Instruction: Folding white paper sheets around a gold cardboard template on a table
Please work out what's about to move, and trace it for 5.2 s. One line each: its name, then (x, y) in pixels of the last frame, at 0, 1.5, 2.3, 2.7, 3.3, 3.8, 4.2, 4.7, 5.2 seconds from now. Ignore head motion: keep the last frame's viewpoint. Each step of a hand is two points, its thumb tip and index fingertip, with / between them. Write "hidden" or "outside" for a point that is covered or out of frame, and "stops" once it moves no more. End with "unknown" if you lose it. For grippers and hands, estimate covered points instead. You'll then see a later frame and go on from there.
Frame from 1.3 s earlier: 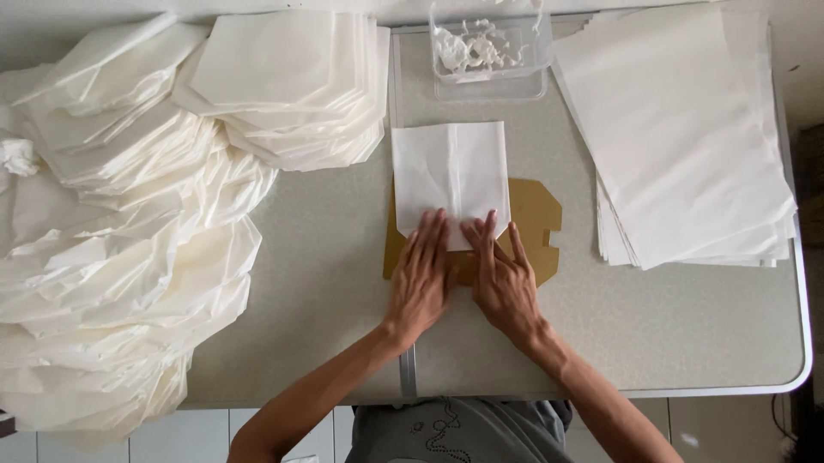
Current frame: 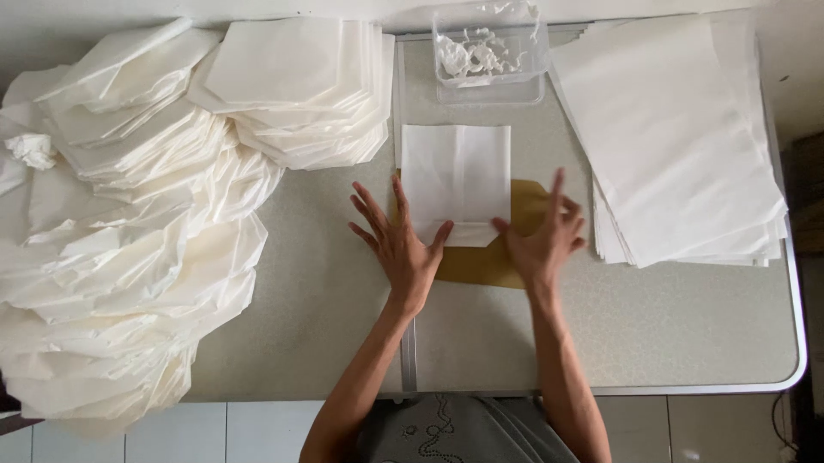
folded white paper bag: (457, 184) (459, 181) (454, 183) (462, 186) (490, 212) (361, 101) (278, 78) (285, 58) (285, 58)
left hand: (453, 224)/(395, 177) (453, 228)/(399, 182) (440, 237)/(411, 191) (435, 267)/(461, 233) (447, 279)/(457, 265) (427, 251)/(429, 246) (429, 256)/(436, 240) (448, 281)/(437, 219) (459, 246)/(422, 185)
right hand: (494, 222)/(561, 172) (460, 228)/(494, 175) (464, 233)/(497, 183) (489, 245)/(507, 187) (489, 256)/(466, 239) (333, 139)/(265, 144) (234, 140)/(191, 101) (497, 148)/(500, 122) (601, 176)/(597, 134)

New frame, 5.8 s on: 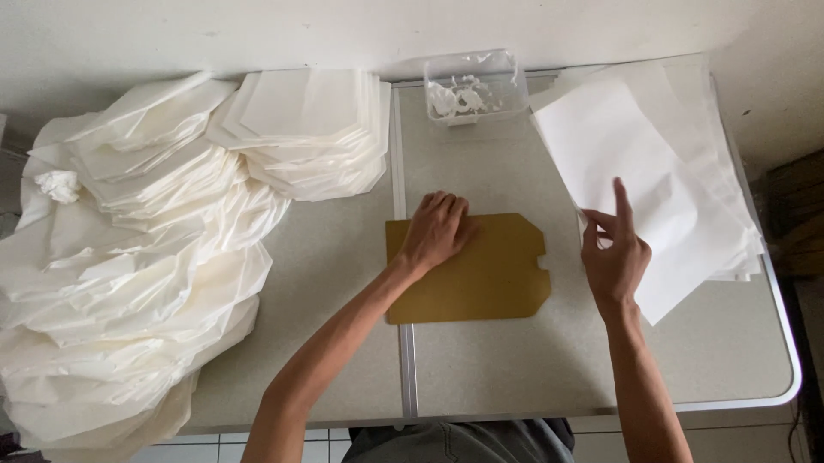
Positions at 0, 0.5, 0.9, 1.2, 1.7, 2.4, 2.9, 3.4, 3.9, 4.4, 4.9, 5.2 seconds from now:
gold cardboard template: (467, 269) (460, 290) (432, 206) (394, 96) (453, 228) (482, 230) (468, 227) stops
white paper sheet: (633, 199) (595, 222) (573, 226) (464, 259) (446, 249) (474, 252) (474, 254) (468, 261) stops
left hand: (476, 227)/(465, 214) (480, 283)/(461, 236) (414, 223)/(402, 185) (382, 149)/(349, 117) (410, 240)/(443, 245) (405, 251)/(404, 222) (423, 232)/(414, 213) (420, 232)/(410, 217) (425, 238)/(411, 206) (427, 245)/(413, 211) (426, 244)/(412, 211) (423, 255)/(413, 214)
right hand: (595, 224)/(618, 177) (553, 229)/(551, 182) (518, 237)/(523, 199) (445, 280)/(430, 241) (562, 189)/(545, 157) (529, 213)/(563, 173) (511, 221)/(528, 180) (498, 229)/(517, 190) (499, 228)/(529, 186) (502, 232)/(526, 187) (519, 219)/(535, 189) (544, 217)/(564, 183)

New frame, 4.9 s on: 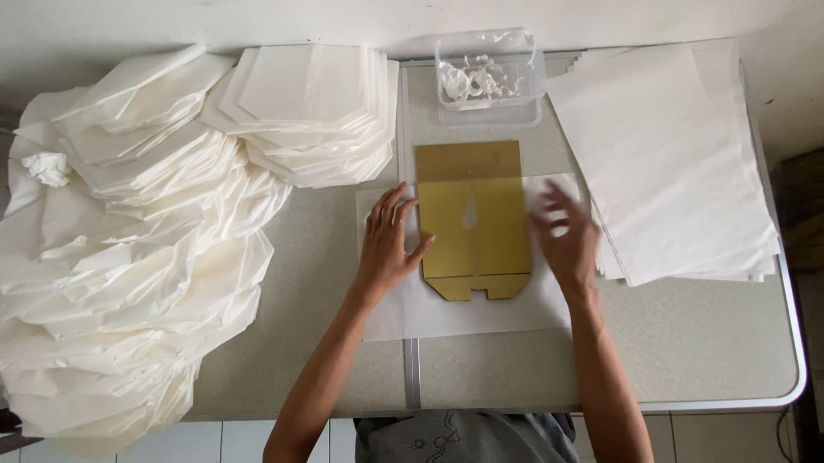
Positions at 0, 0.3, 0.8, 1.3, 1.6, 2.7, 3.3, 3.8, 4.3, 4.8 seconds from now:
left hand: (432, 237)/(419, 202) (429, 248)/(420, 205) (429, 255)/(420, 205) (429, 254)/(420, 205) (429, 253)/(421, 204) (490, 204)/(512, 193) (484, 205)/(514, 192) (486, 216)/(508, 190) (486, 203)/(520, 192) (490, 205)/(495, 187)
right hand: (530, 214)/(549, 182) (557, 211)/(580, 177) (507, 212)/(527, 150) (492, 230)/(490, 197) (481, 237)/(477, 207) (483, 303)/(492, 254) (553, 326)/(552, 284) (522, 181)/(533, 127) (517, 282)/(560, 202) (526, 338)/(545, 252)

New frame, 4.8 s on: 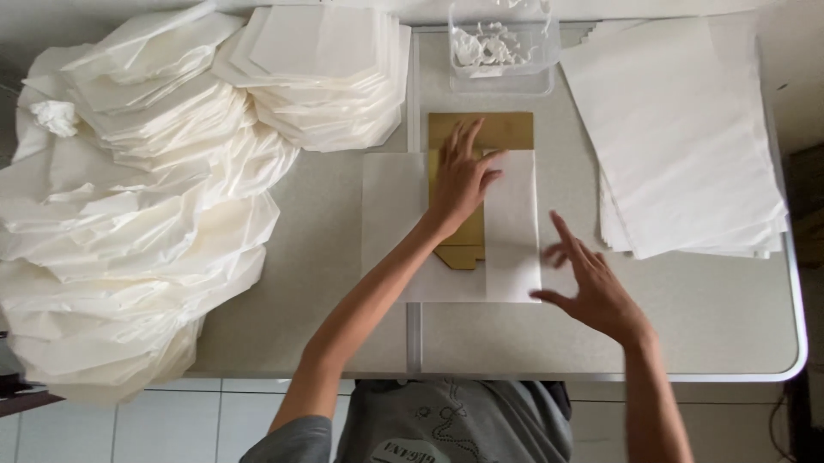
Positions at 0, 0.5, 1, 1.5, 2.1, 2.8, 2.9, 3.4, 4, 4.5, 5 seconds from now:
left hand: (498, 171)/(504, 153) (496, 212)/(484, 158) (491, 214)/(486, 156) (491, 210)/(484, 155) (491, 212)/(477, 156) (494, 215)/(463, 142) (493, 216)/(464, 144) (494, 218)/(465, 146) stops
right hand: (531, 301)/(553, 215) (491, 196)/(497, 147) (488, 169)/(495, 139) (453, 74)/(476, 13) (514, 98)/(502, 96) (506, 163)/(489, 161) (512, 156)/(495, 153) (508, 165)/(492, 125) (509, 169)/(486, 146) (509, 169)/(488, 178) (511, 165)/(490, 144)

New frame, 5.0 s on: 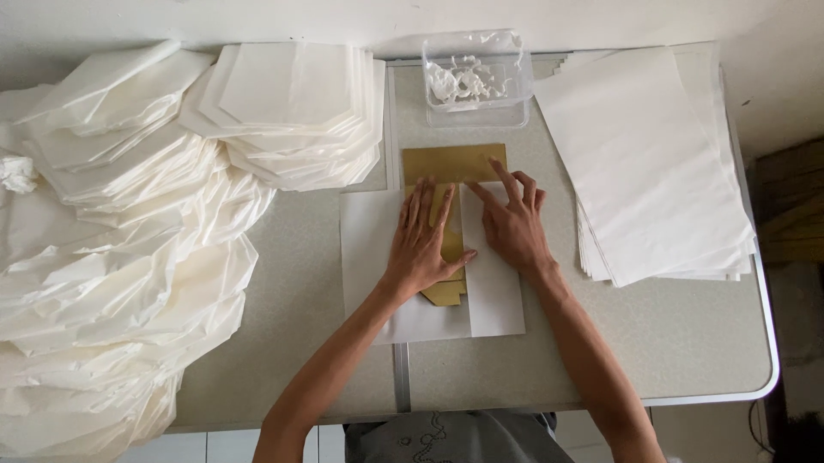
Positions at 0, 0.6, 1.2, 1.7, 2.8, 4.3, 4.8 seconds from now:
left hand: (476, 257)/(451, 188) (474, 256)/(460, 193) (476, 257)/(456, 189) (475, 258)/(465, 201) (476, 257)/(467, 200) (441, 242)/(467, 201) (440, 239)/(466, 202)
right hand: (492, 205)/(470, 186) (492, 213)/(464, 198) (490, 216)/(464, 202) (500, 210)/(472, 204) (489, 214)/(471, 215) (499, 231)/(471, 249) (493, 225)/(470, 234)

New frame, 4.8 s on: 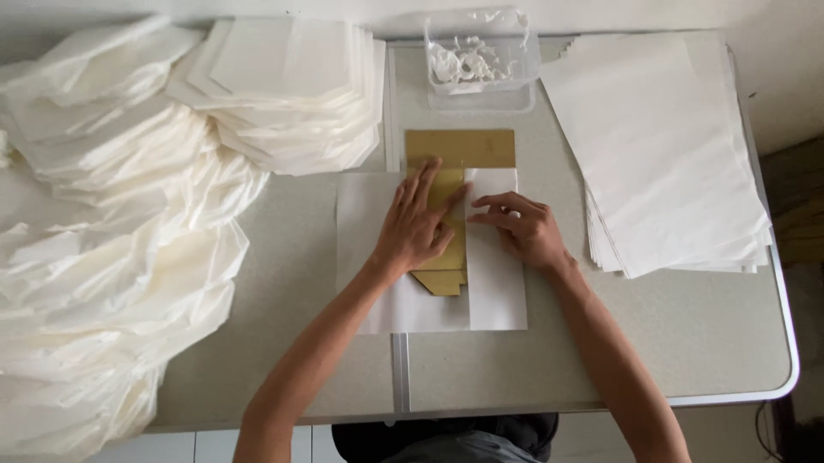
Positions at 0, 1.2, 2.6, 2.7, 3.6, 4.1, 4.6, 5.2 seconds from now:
right hand: (497, 211)/(474, 221) (488, 216)/(478, 203) (501, 242)/(469, 219) (500, 244)/(469, 221) (505, 241)/(479, 219) (506, 241)/(481, 222) (501, 251)/(473, 240) (501, 249)/(472, 234)

